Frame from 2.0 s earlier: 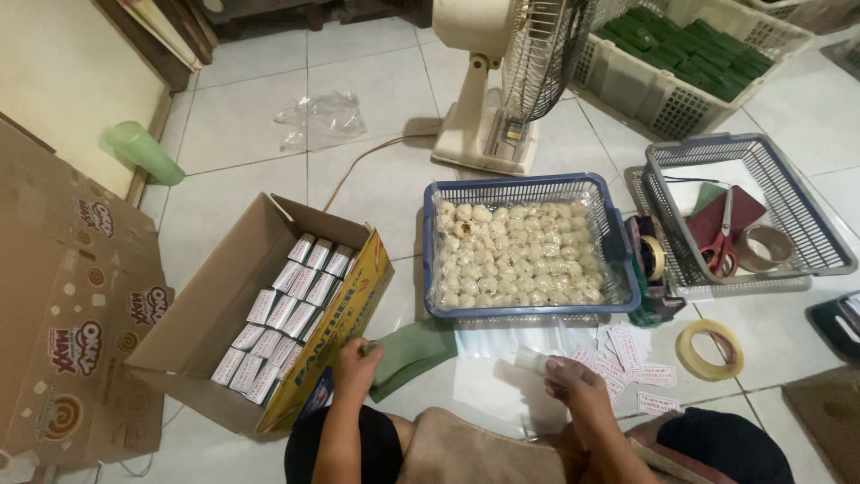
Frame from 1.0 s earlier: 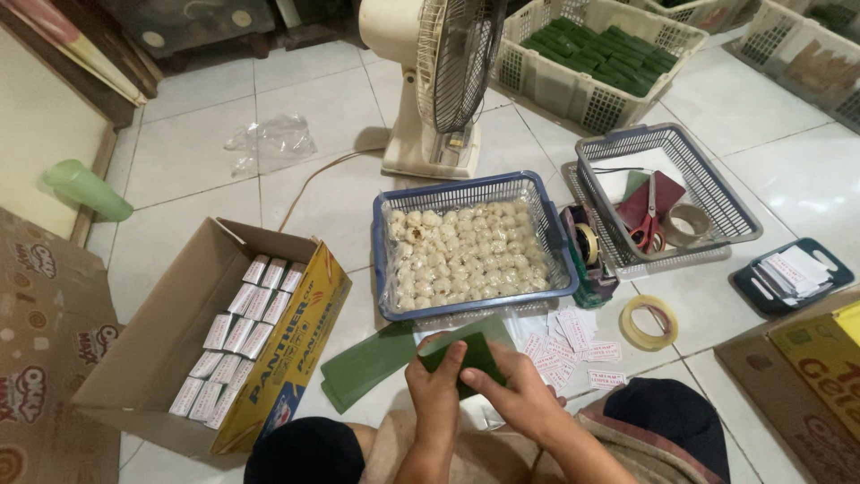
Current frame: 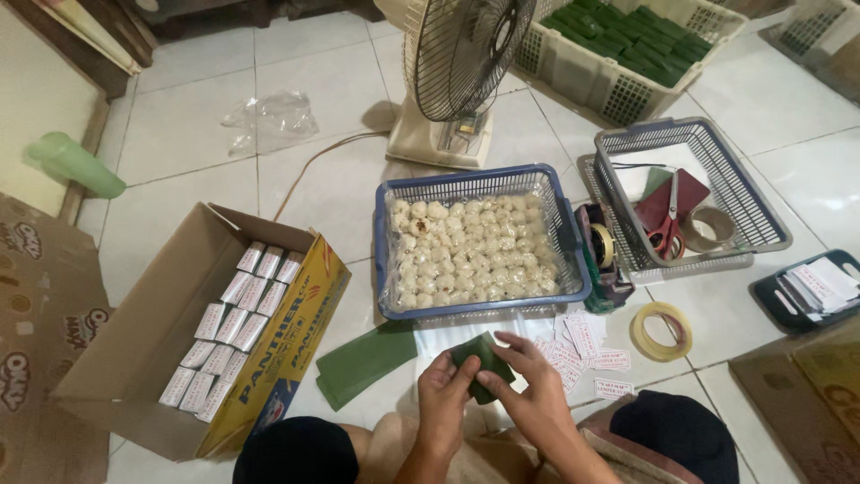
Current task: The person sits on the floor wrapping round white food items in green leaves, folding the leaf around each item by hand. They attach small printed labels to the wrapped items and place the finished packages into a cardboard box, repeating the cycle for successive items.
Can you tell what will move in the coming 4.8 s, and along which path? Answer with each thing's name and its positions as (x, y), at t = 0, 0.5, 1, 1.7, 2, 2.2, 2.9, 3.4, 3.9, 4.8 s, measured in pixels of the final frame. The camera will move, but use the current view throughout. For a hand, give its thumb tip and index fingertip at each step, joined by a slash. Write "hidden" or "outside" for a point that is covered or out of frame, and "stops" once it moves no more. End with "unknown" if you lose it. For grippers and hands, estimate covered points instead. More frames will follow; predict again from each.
green leaf wrapper: (481, 366) (493, 384) (481, 353) (484, 342) (474, 348) (471, 355) (445, 384) (458, 379) (452, 381) (443, 383)
clear plastic sheet: hidden (438, 350) (438, 348) (440, 348) (437, 358) (447, 360) (451, 390) hidden hidden hidden
left hand: (471, 361)/(474, 351) (453, 342)/(443, 351) (450, 345)/(429, 334) (426, 344)/(419, 342) (411, 361)/(413, 351) (444, 355)/(447, 354) (450, 376)/(444, 357) (461, 371)/(458, 352) (454, 372)/(453, 354) (450, 371)/(445, 348)
right hand: (485, 378)/(493, 346) (494, 379)/(497, 362) (480, 352)/(488, 334) (480, 334)/(487, 315) (479, 344)/(480, 327) (482, 356)/(486, 339) (511, 344)/(508, 339) (582, 336)/(589, 337) (566, 340)/(582, 330) (494, 381)/(493, 365)

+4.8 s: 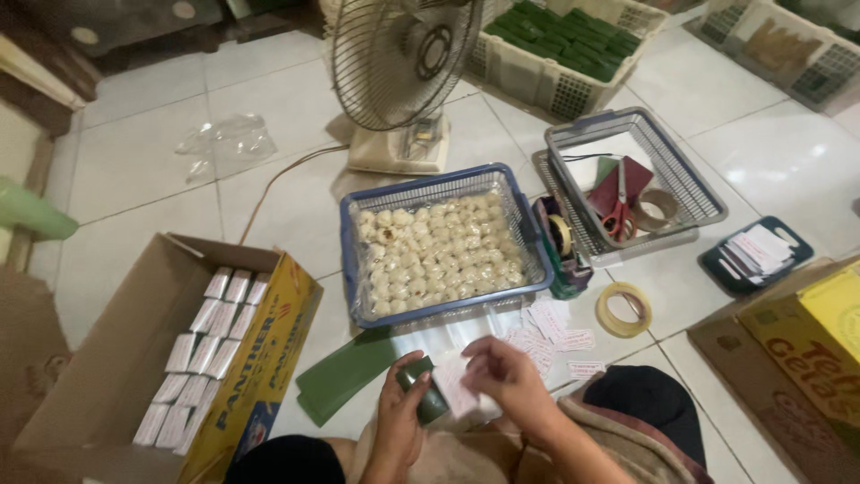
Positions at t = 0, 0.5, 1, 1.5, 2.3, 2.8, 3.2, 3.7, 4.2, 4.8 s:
green leaf wrapper: (422, 389) (423, 383) (432, 372) (465, 395) (483, 356) (467, 346) (461, 344) (444, 345) (443, 352) (259, 351)
small printed label: (456, 384) (431, 383) (432, 360) hidden hidden hidden hidden hidden hidden (257, 349)
left hand: (427, 376)/(421, 354) (434, 375)/(419, 350) (431, 377)/(418, 343) (446, 378)/(448, 377) (475, 367)/(468, 356) (461, 363)/(457, 353) (459, 356)/(454, 348) (443, 366)/(437, 358) (444, 368)/(437, 361) (271, 369)/(246, 356)
right hand: (469, 380)/(467, 365) (446, 375)/(445, 365) (447, 399)/(440, 355) (600, 267)/(604, 258) (581, 279)/(583, 282) (558, 297)/(556, 301) (472, 356)/(482, 327) (466, 356)/(471, 317) (459, 366)/(447, 346) (312, 367)/(297, 329)

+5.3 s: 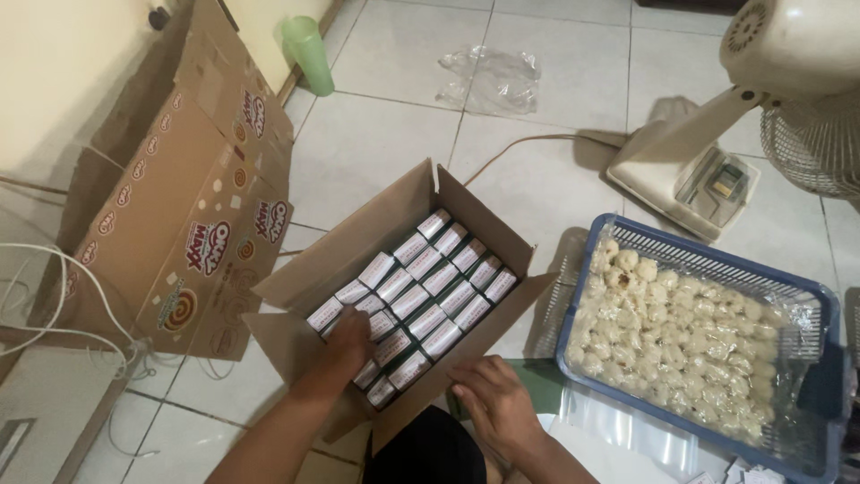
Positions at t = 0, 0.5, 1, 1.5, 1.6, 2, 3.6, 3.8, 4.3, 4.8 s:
translucent white wrapping paper: hidden hidden (626, 480) (626, 480) (626, 480) outside hidden hidden (700, 448) (719, 471)
round white food item: hidden hidden hidden hidden hidden hidden (607, 271) (611, 307) (619, 420) (611, 414)
left hand: (379, 334)/(374, 322) (389, 318)/(385, 305) (562, 416)/(564, 402) outside/(570, 478) (554, 483)/(554, 473) (577, 457)/(563, 447) (605, 278)/(607, 260) (630, 314)/(624, 305) (583, 420)/(595, 406) (581, 388)/(590, 362)
right hand: (461, 389)/(454, 374) (444, 423)/(438, 374) outside/(797, 483) (779, 466)/(800, 445) (770, 464)/(787, 451) outside (570, 453)/(568, 441) (575, 445)/(573, 433) (613, 440)/(634, 410) (603, 475)/(610, 436)

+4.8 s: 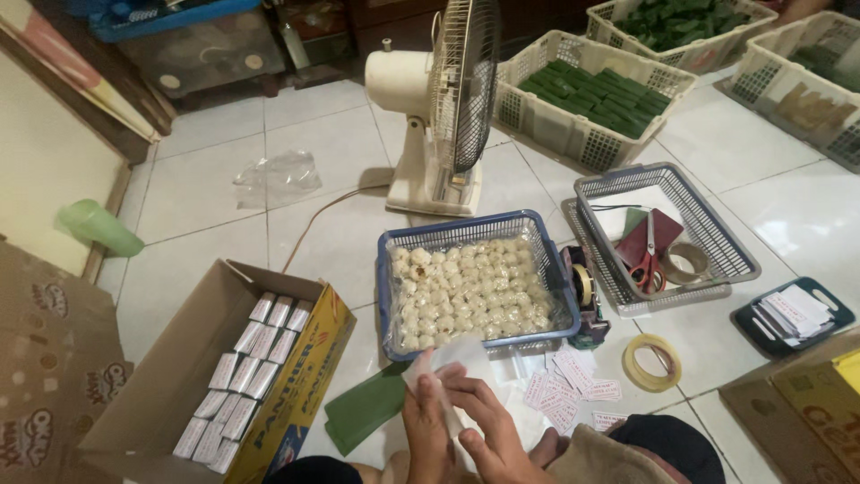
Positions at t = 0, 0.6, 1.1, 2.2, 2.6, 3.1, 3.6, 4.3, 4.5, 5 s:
translucent white wrapping paper: (454, 368) (456, 366) (452, 383) (488, 391) (431, 412) hidden hidden hidden hidden hidden
round white food item: (449, 382) (454, 388) hidden (503, 397) (446, 413) hidden hidden hidden hidden hidden
green leaf wrapper: (365, 406) (365, 406) (365, 406) (380, 401) (406, 445) (464, 402) (473, 381) (480, 373) (492, 375) (485, 391)
left hand: (424, 377)/(430, 353) (473, 400)/(460, 368) (470, 395)/(469, 384) (372, 400)/(369, 404) (404, 384)/(450, 381) (451, 377)/(452, 377) (480, 398)/(464, 366) (479, 373)/(464, 348) (468, 366)/(463, 355) (458, 391)/(444, 381)
right hand: (455, 430)/(447, 397) (463, 424)/(475, 379) (477, 418)/(482, 376) (503, 403)/(500, 387) (455, 416)/(455, 394) (469, 434)/(467, 412) (488, 398)/(495, 371) (485, 392)/(496, 360) (496, 388)/(504, 357) (485, 391)/(489, 373)

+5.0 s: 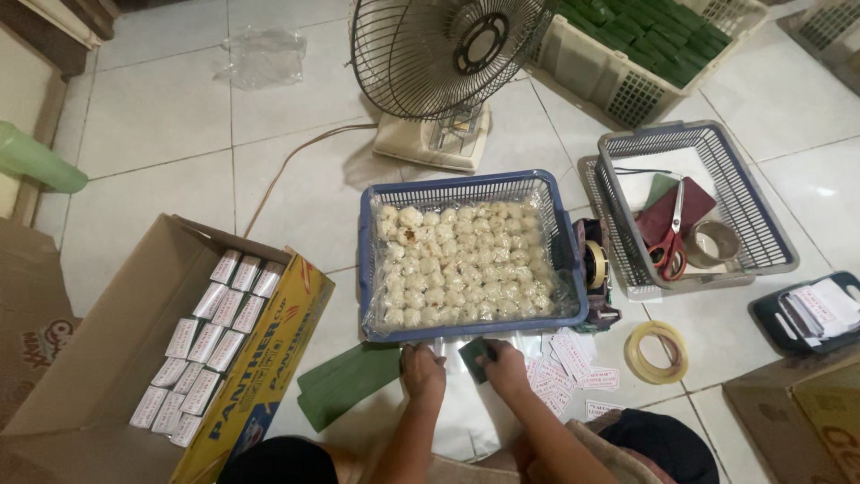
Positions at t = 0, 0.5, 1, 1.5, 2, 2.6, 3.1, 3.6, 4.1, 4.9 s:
green leaf wrapper: (474, 358) (470, 352) (474, 347) (449, 364) (454, 365) (438, 390) (443, 389) (430, 389) (443, 388) (434, 385)
clear plastic sheet: (425, 348) (428, 343) (428, 353) (421, 370) (454, 365) hidden hidden hidden hidden hidden
left hand: (445, 351)/(431, 340) (448, 335)/(436, 336) (405, 353)/(405, 341) (414, 360)/(415, 360) (455, 363)/(446, 332) (441, 382)/(441, 361) (448, 382)/(446, 358) (438, 379)/(433, 355) (449, 380)/(445, 355) (445, 379)/(437, 351)
right hand: (473, 352)/(479, 333) (469, 349)/(473, 332) (473, 338)/(480, 321) (456, 364)/(453, 344) (477, 354)/(469, 359) (565, 334)/(573, 335) (561, 344)/(564, 334) (560, 326)/(568, 323) (551, 341)/(568, 321) (527, 363)/(522, 359)

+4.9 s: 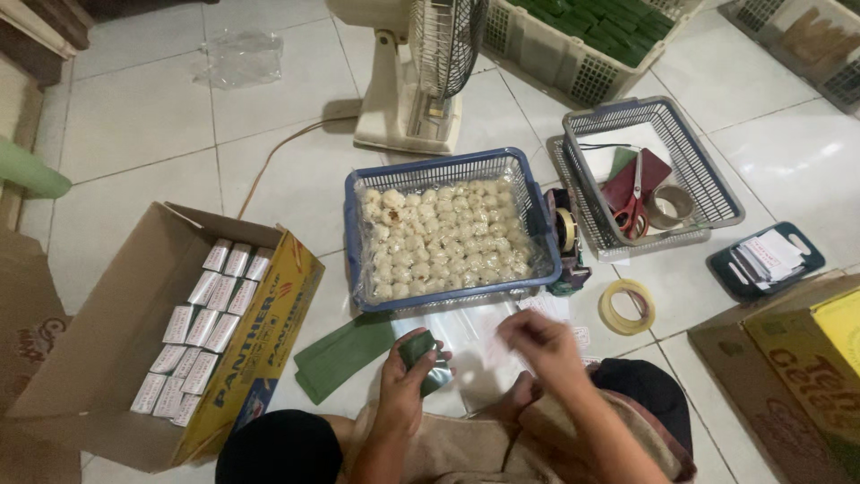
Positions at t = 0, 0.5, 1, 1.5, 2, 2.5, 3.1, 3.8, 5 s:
green leaf wrapper: (423, 362) (432, 360) (445, 358) (438, 352) (474, 368) (473, 361) (474, 336) (471, 342) hidden
small printed label: (494, 348) (454, 356) (459, 346) (436, 340) hidden hidden hidden hidden hidden
left hand: (433, 356)/(424, 332) (443, 357)/(434, 324) (452, 353)/(441, 320) (442, 346)/(431, 325) (455, 356)/(462, 351) (453, 350)/(455, 345) (468, 356)/(465, 346) (462, 357)/(458, 347) (229, 372)/(211, 370)
right hand: (509, 333)/(505, 330) (459, 351)/(462, 339) (472, 339)/(475, 330) (449, 383)/(452, 333) (556, 281)/(562, 268) (574, 271)/(570, 272) (570, 277)/(576, 280) (477, 355)/(487, 323) (297, 401)/(278, 380)

